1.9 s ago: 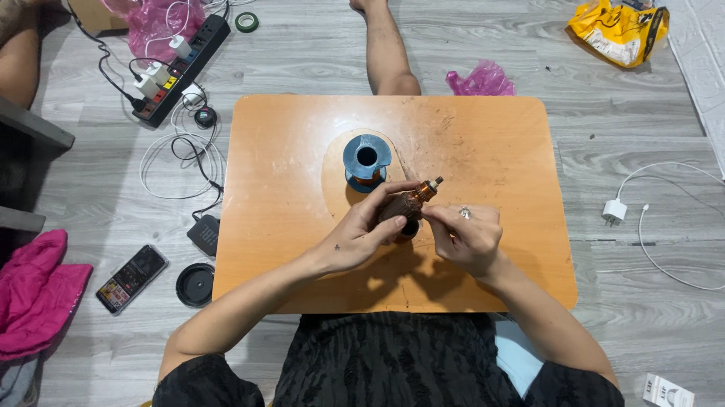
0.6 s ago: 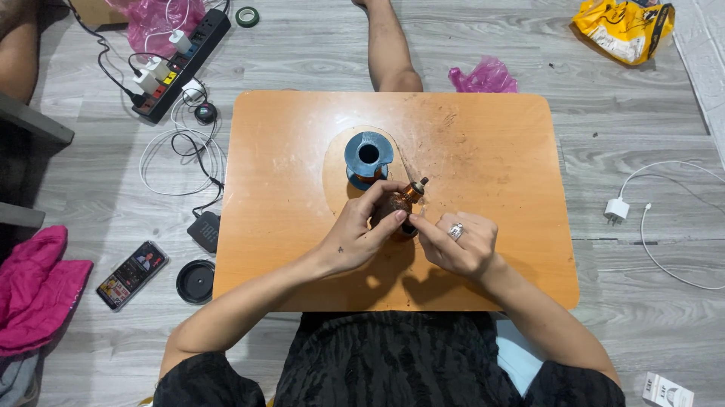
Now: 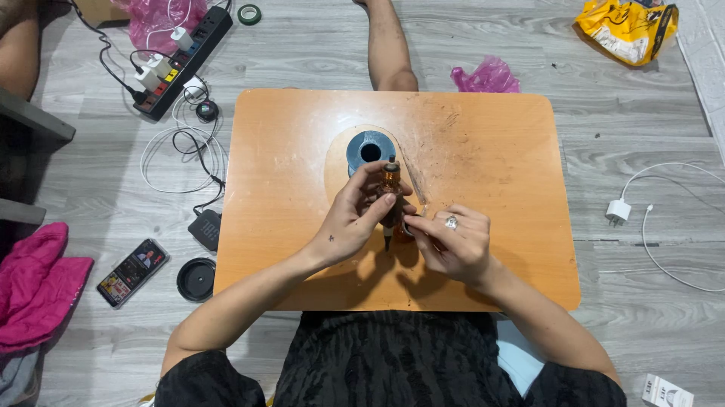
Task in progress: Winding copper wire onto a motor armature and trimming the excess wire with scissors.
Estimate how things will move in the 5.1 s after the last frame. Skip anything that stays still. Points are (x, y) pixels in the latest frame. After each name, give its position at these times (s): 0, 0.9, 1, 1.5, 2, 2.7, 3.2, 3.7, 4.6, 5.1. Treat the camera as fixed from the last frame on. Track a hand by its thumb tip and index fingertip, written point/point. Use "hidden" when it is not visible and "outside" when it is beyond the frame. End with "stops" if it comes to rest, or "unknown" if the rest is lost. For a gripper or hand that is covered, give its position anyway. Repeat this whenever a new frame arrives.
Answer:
motor armature: (390, 207) (384, 198) (384, 198) (388, 203) (390, 206) (400, 199) (410, 203) stops
left hand: (390, 195)/(396, 163) (378, 186)/(374, 153) (377, 185)/(374, 152) (382, 189)/(384, 154) (384, 191)/(392, 157) (404, 225)/(404, 159) (407, 226)/(416, 173) (407, 224)/(413, 159) (405, 222)/(409, 158) (407, 228)/(412, 164)
right hand: (413, 224)/(407, 218) (413, 223)/(397, 220) (415, 222)/(399, 220) (421, 220)/(403, 218) (420, 220)/(405, 219) (421, 213)/(414, 209) (426, 210)/(423, 207) (426, 212)/(423, 211) (427, 220)/(417, 222) (432, 219)/(421, 220)

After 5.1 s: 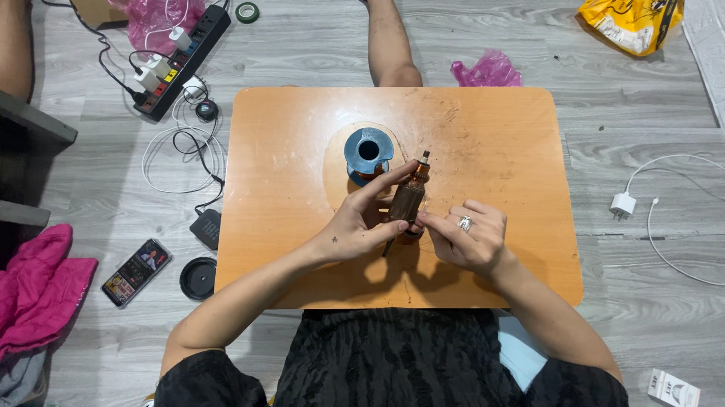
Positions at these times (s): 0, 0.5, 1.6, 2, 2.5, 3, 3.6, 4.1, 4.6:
left hand: (407, 223)/(411, 159) (408, 234)/(419, 173) (393, 218)/(416, 169) (402, 226)/(424, 176) (407, 231)/(423, 179) (406, 231)/(423, 179) (405, 234)/(423, 174) (403, 217)/(417, 172) (403, 210)/(416, 174)
right hand: (431, 214)/(420, 215) (431, 205)/(428, 207) (441, 197)/(439, 197) (442, 195)/(443, 194) (445, 194)/(445, 193) (443, 195)/(443, 194) (440, 197)/(440, 196) (430, 202)/(426, 203) (426, 206)/(423, 206)

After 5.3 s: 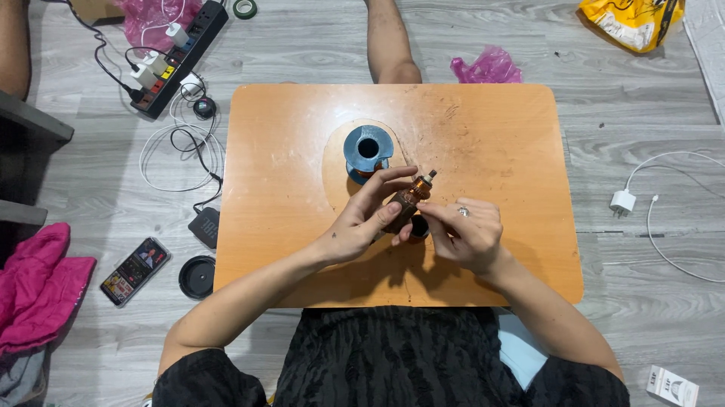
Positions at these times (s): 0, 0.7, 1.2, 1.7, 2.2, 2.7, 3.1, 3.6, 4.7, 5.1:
motor armature: (401, 209) (395, 203) (393, 203) (391, 204) (393, 218) (396, 231) (397, 230) (394, 217) (382, 193) (393, 201)
left hand: (398, 200)/(415, 166) (393, 200)/(407, 163) (396, 200)/(407, 164) (398, 200)/(411, 175) (405, 214)/(422, 184) (399, 223)/(410, 182) (396, 222)/(410, 181) (394, 208)/(397, 157) (373, 183)/(360, 136) (376, 189)/(372, 136)
right hand: (425, 205)/(417, 202) (428, 208)/(412, 206) (434, 211)/(409, 203) (431, 214)/(408, 206) (432, 218)/(411, 220) (432, 221)/(410, 219) (432, 221)/(410, 219) (429, 216)/(412, 211) (415, 218)/(400, 214) (418, 224)/(416, 202)

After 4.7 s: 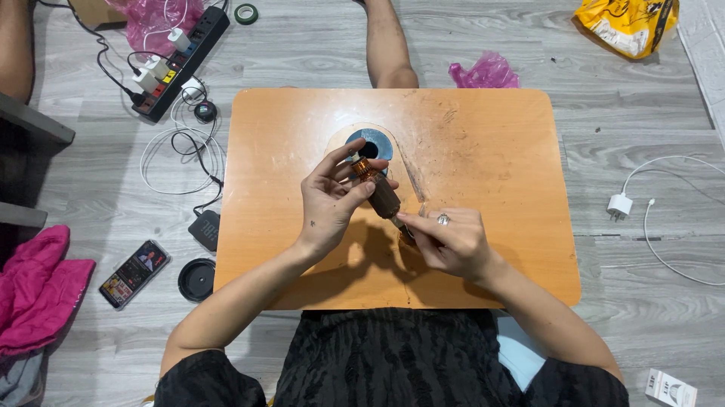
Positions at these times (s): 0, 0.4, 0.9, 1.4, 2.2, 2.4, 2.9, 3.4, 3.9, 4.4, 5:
motor armature: (382, 196) (393, 203) (400, 199) (399, 198) (399, 191) (392, 188) (387, 186) (388, 187) (393, 190) (393, 188) (401, 194)
left hand: (373, 185)/(360, 139) (376, 191)/(372, 139) (386, 186)/(393, 157) (385, 187)/(388, 174) (396, 205)/(389, 165) (392, 199)/(383, 160) (392, 197)/(378, 158) (396, 200)/(382, 162) (397, 201)/(385, 165) (394, 197)/(385, 163) (402, 211)/(401, 170)
right hand: (414, 220)/(400, 216) (417, 226)/(415, 205) (416, 216)/(411, 188) (417, 212)/(413, 187) (415, 206)/(410, 186) (415, 207)/(408, 201) (419, 209)/(413, 208) (424, 209)/(417, 210) (425, 204)/(419, 203) stops

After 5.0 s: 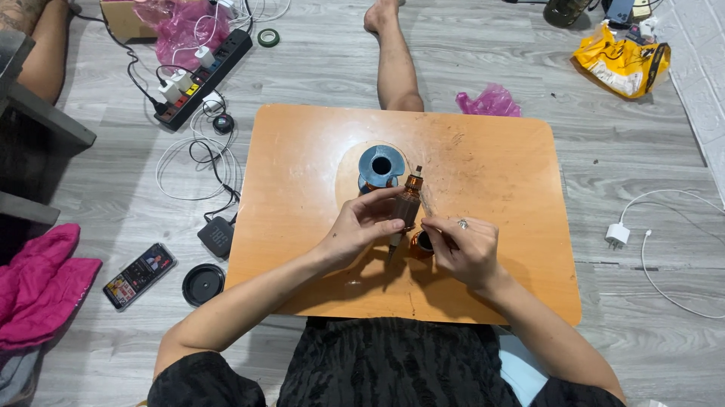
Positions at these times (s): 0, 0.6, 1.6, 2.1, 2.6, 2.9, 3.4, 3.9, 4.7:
motor armature: (406, 210) (403, 208) (389, 194) (402, 209) (393, 202) (404, 214) (409, 230) stops
small grey spool of copper wire: (423, 244) (423, 244) (429, 247) (481, 181) (489, 180) (470, 185) stops
left hand: (406, 226)/(407, 188) (408, 231)/(402, 183) (388, 216)/(385, 168) (405, 228)/(399, 182) (398, 220)/(390, 177) (410, 234)/(402, 189) (413, 247)/(408, 208) (404, 237)/(399, 200) (411, 247)/(400, 205)
right hand: (428, 222)/(425, 221) (428, 222)/(422, 220) (423, 263)/(417, 232) (461, 204)/(476, 159) (466, 198)/(485, 156) (449, 201)/(464, 163) (463, 212)/(456, 169) (420, 248)/(419, 239) (426, 235)/(419, 230)

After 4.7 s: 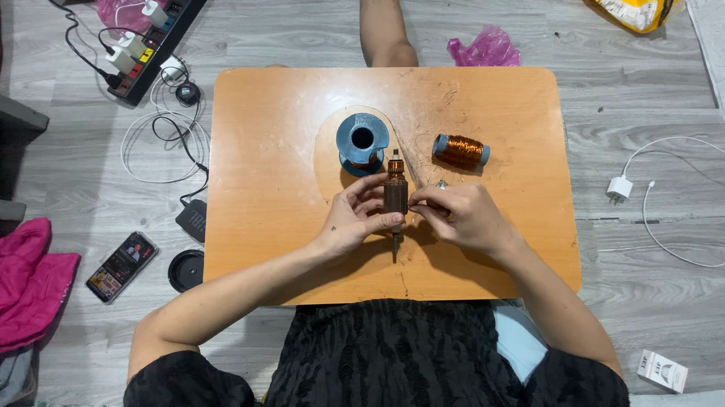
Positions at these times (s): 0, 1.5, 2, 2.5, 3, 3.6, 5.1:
motor armature: (395, 197) (397, 199) (397, 196) (398, 197) (400, 201) (400, 207) (400, 213)
left hand: (402, 218)/(389, 173) (403, 221)/(393, 176) (395, 211)/(392, 174) (398, 217)/(393, 175) (399, 219)/(395, 177) (399, 227)/(398, 180) (397, 231)/(399, 189)
right hand: (416, 205)/(409, 200) (416, 215)/(416, 214) (413, 213)/(415, 215) (414, 214)/(416, 216) (416, 211)/(417, 213) (417, 231)/(415, 228) (419, 198)/(417, 198)

